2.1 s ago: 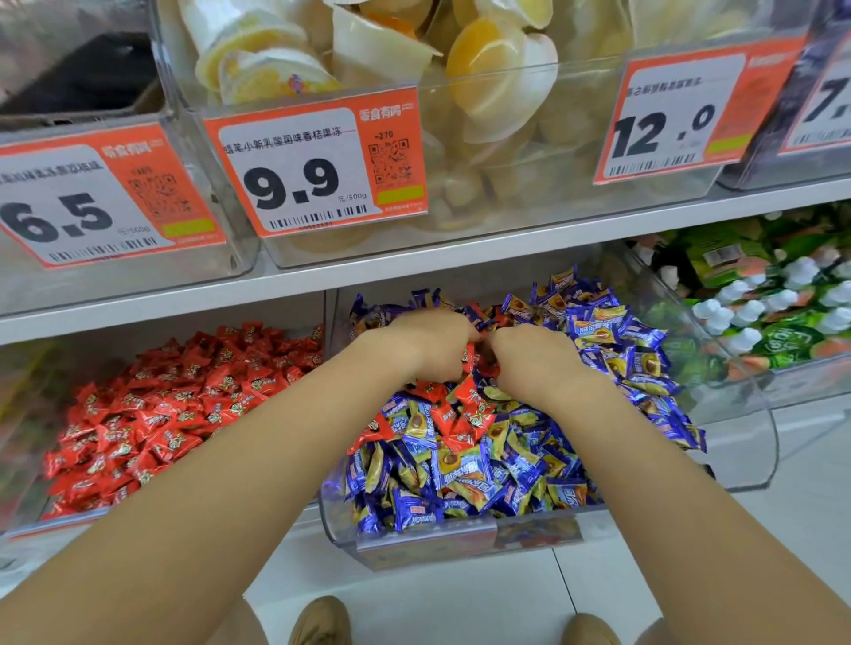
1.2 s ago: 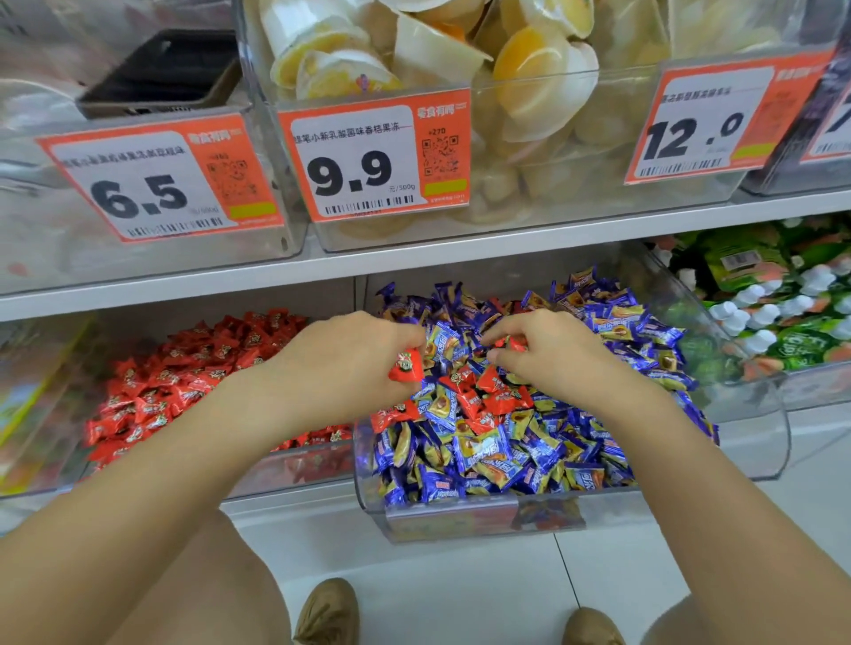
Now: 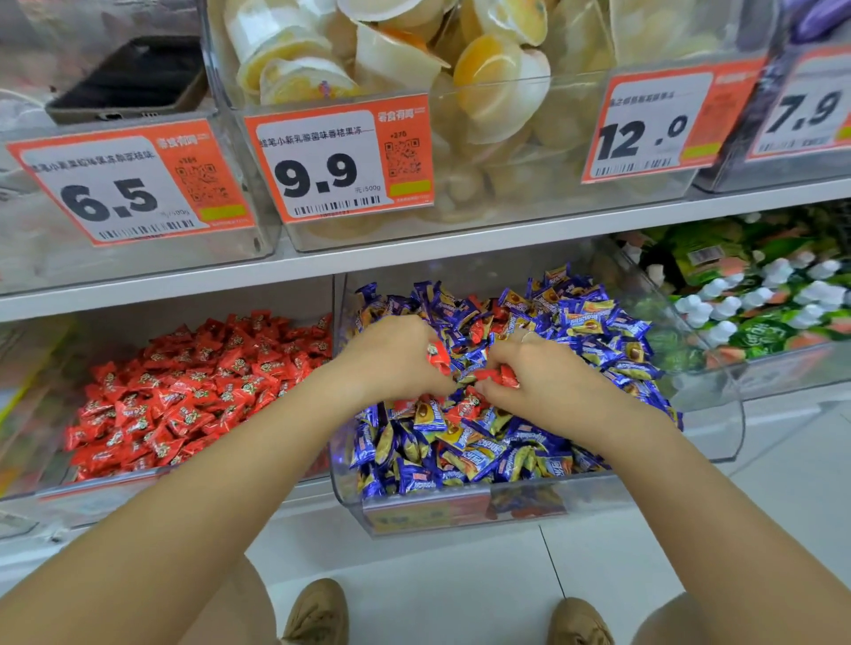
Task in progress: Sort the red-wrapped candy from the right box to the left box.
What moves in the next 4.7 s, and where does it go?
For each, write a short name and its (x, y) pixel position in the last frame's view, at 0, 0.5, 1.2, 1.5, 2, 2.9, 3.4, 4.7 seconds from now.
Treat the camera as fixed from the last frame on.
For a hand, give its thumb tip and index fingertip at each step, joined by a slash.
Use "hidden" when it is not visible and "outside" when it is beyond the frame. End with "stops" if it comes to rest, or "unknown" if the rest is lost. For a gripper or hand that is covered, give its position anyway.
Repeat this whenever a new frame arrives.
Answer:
bunch of red-wrapped candies: (439, 355) (390, 340) (416, 387) (444, 416) (433, 392) (166, 380) hidden hidden
bunch of red-wrapped candies: (500, 376) (486, 379) (522, 345) (518, 347) (529, 356) (232, 352) hidden hidden
left hand: (457, 384)/(427, 370) (439, 356)/(423, 337) (426, 405)/(452, 348) (447, 439)/(438, 421) (445, 418)/(438, 406) (175, 332)/(183, 349) (146, 327)/(164, 333) (407, 302)/(424, 299)
right hand: (469, 383)/(483, 377) (471, 384)/(472, 369) (506, 340)/(502, 323) (502, 343)/(505, 331) (487, 372)/(511, 367) (213, 366)/(225, 356) (301, 357)/(299, 350) (444, 295)/(443, 310)

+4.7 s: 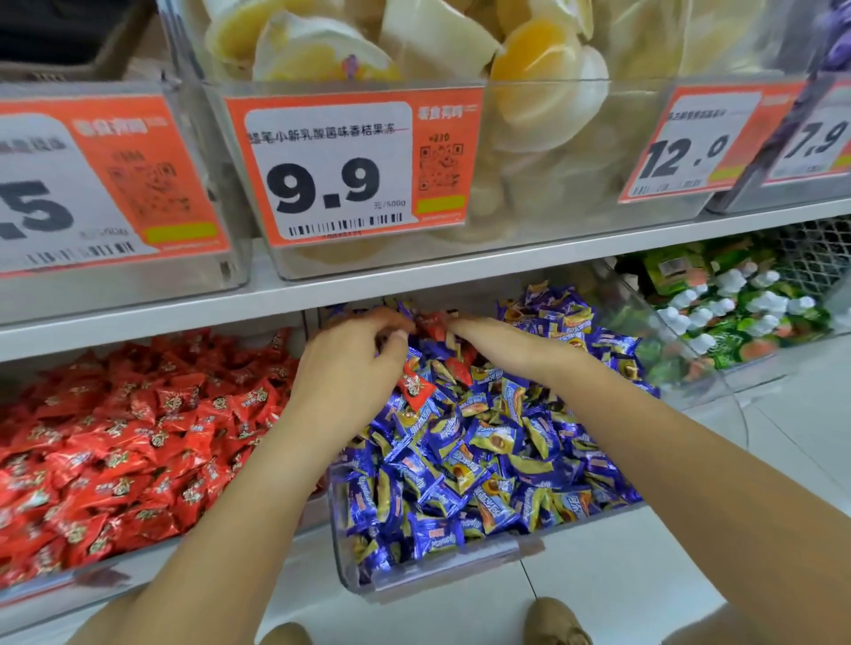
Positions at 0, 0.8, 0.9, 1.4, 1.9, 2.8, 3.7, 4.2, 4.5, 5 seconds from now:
bunch of red-wrapped candies: hidden hidden hidden hidden hidden (403, 425) (483, 340) (476, 310) (433, 345) (189, 425)
bunch of red-wrapped candies: hidden (524, 440) (524, 440) (544, 391) (481, 417) (578, 362) (624, 329) (614, 332) (565, 399) (421, 438)
blue-wrapped candy: hidden hidden hidden hidden hidden hidden hidden hidden (429, 389) (218, 470)
left hand: (400, 326)/(416, 321) (424, 363)/(442, 347) (427, 372)/(446, 346) (445, 410)/(430, 400) (394, 369)/(447, 339) (430, 436)/(414, 394) (508, 363)/(480, 325) (483, 308)/(477, 296) (437, 363)/(443, 362) (214, 443)/(238, 447)
right hand: (435, 313)/(427, 327) (540, 346)/(506, 342) (516, 361)/(494, 360) (515, 396)/(499, 385) (463, 437)/(447, 408) (566, 353)/(542, 327) (597, 312)/(612, 340) (583, 317)/(595, 346) (531, 345)/(513, 352) (361, 382)/(345, 384)

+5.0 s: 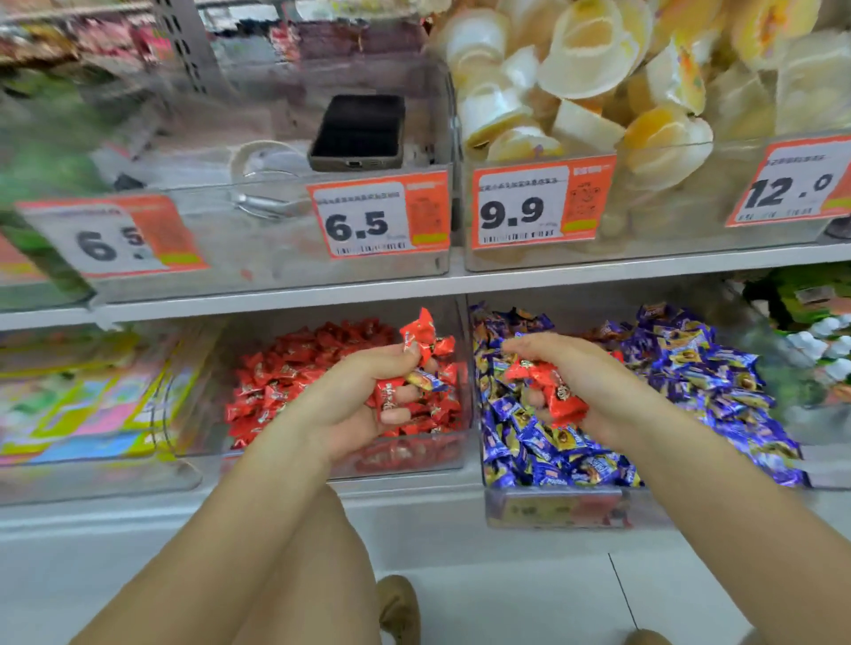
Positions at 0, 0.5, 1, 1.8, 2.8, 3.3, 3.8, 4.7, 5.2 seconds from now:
bunch of red-wrapped candies: (412, 351) (340, 363) (332, 350) hidden hidden hidden hidden hidden hidden
bunch of red-wrapped candies: (549, 388) (434, 386) hidden hidden hidden hidden hidden hidden hidden
blue-wrapped candy: (424, 380) (354, 383) (340, 359) (560, 364) hidden hidden hidden hidden hidden
bunch of red-wrapped candies: hidden hidden hidden hidden hidden hidden hidden (657, 383) (655, 358)
left hand: (426, 362)/(434, 371) (355, 363)/(366, 371) (343, 340)/(349, 345) (383, 343)/(397, 341) (599, 374)/(591, 370) (584, 381)/(624, 385) (681, 325)/(643, 333) (585, 367)/(601, 374) (603, 354)/(610, 352)
right hand: (509, 345)/(496, 347) (408, 353)/(400, 355) (341, 354)/(346, 355) (575, 360)/(570, 355) (699, 388)/(688, 352) (705, 390)/(685, 355) (706, 385)/(685, 358) (720, 368)/(703, 350) (653, 353)/(651, 345)

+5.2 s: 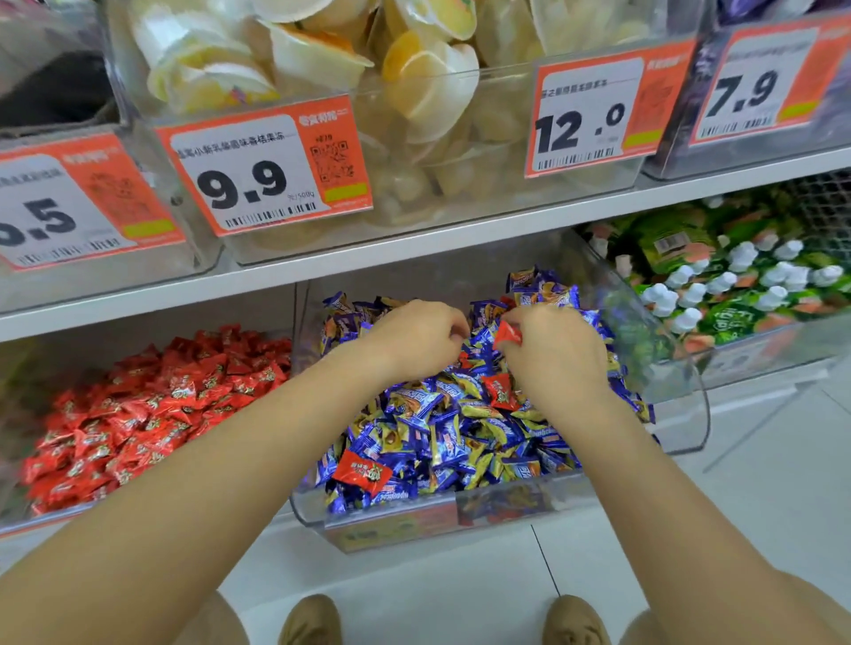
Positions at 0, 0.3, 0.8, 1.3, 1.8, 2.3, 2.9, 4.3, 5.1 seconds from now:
bunch of red-wrapped candies: hidden (458, 362) (341, 396) (375, 406) (474, 300) hidden hidden (482, 345) (406, 322)
bunch of red-wrapped candies: (507, 334) (537, 328) (514, 370) (564, 344) (671, 304) (674, 316) (668, 316) (629, 326) (496, 346)
left hand: (455, 336)/(469, 332) (464, 364)/(457, 356) (351, 410)/(383, 421) (385, 414)/(385, 386) (496, 299)/(502, 322) (533, 325)/(557, 319) (507, 321)/(510, 320) (493, 370)/(512, 340) (430, 331)/(438, 314)
right hand: (505, 328)/(507, 318) (531, 323)/(519, 327) (481, 374)/(517, 388) (522, 318)/(541, 333) (648, 307)/(638, 279) (667, 320)/(641, 294) (656, 314)/(627, 292) (617, 323)/(590, 309) (480, 359)/(501, 346)

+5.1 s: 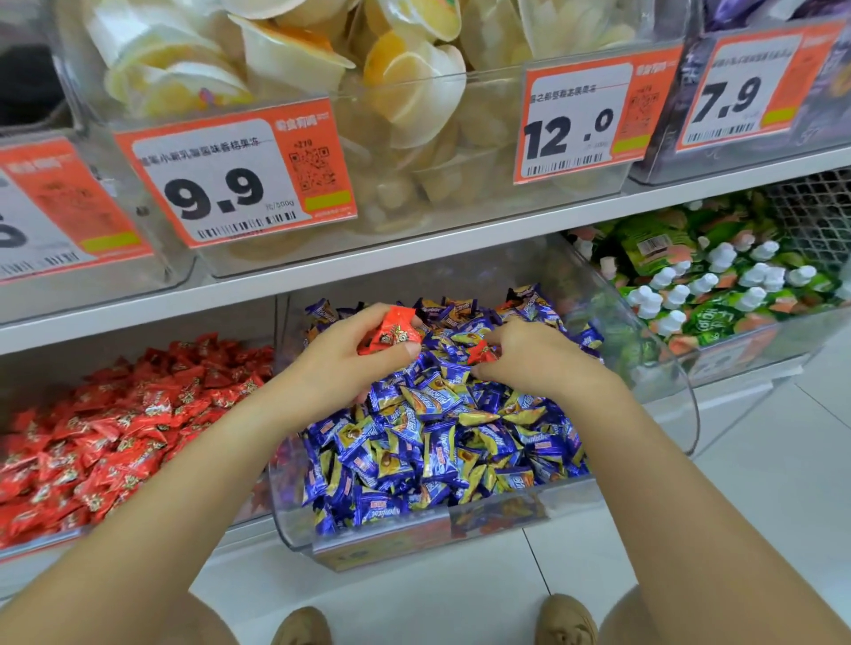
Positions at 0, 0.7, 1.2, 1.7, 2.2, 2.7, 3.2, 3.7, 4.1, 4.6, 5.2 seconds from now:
bunch of red-wrapped candies: (394, 331) (353, 358) (142, 420) (83, 436) hidden hidden hidden hidden hidden hidden hidden
bunch of red-wrapped candies: (485, 351) (488, 331) (363, 372) (196, 367) hidden hidden hidden hidden hidden hidden hidden
bunch of red-wrapped candies: hidden hidden hidden hidden hidden hidden hidden hidden hidden (511, 339) (493, 340)
left hand: (419, 341)/(427, 322) (377, 318)/(407, 331) (160, 355)/(218, 368) (96, 381)/(121, 388) (90, 396)/(124, 372) (401, 372)/(415, 372) (577, 305)/(561, 296) (586, 351)/(560, 360) (514, 383)/(517, 358) (436, 346)/(472, 315) (461, 325)/(471, 326)
right hand: (470, 365)/(490, 351) (473, 321)/(468, 329) (332, 348)/(335, 363) (149, 383)/(185, 359) (253, 403)/(218, 396) (606, 317)/(594, 299) (634, 342)/(626, 295) (629, 339)/(624, 288) (631, 340)/(625, 289) (573, 316)/(552, 307) (481, 344)/(475, 335)

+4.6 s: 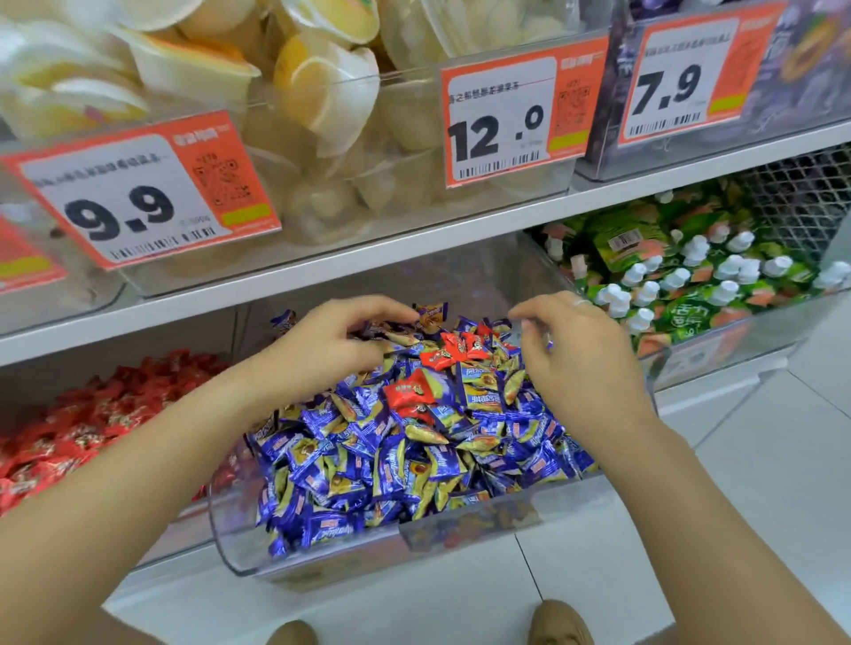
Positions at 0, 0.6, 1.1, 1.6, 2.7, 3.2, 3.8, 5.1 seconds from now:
bunch of red-wrapped candies: hidden (420, 331) (411, 382) (397, 394) (416, 397) (361, 345) (462, 305) (50, 453)
bunch of red-wrapped candies: (465, 346) (459, 346) (468, 330) (500, 337) hidden (442, 348) (606, 314) (191, 419)
left hand: (388, 357)/(425, 323) (421, 332)/(433, 333) (444, 396)/(429, 380) (410, 400)/(408, 376) (429, 412)/(409, 368) (386, 356)/(381, 336) (472, 309)/(478, 315) (67, 401)/(91, 399)
right hand: (529, 320)/(510, 310) (447, 350)/(443, 341) (468, 326)/(473, 317) (501, 329)/(482, 323) (476, 310)/(480, 322) (435, 353)/(435, 340) (568, 302)/(597, 323) (215, 384)/(180, 393)

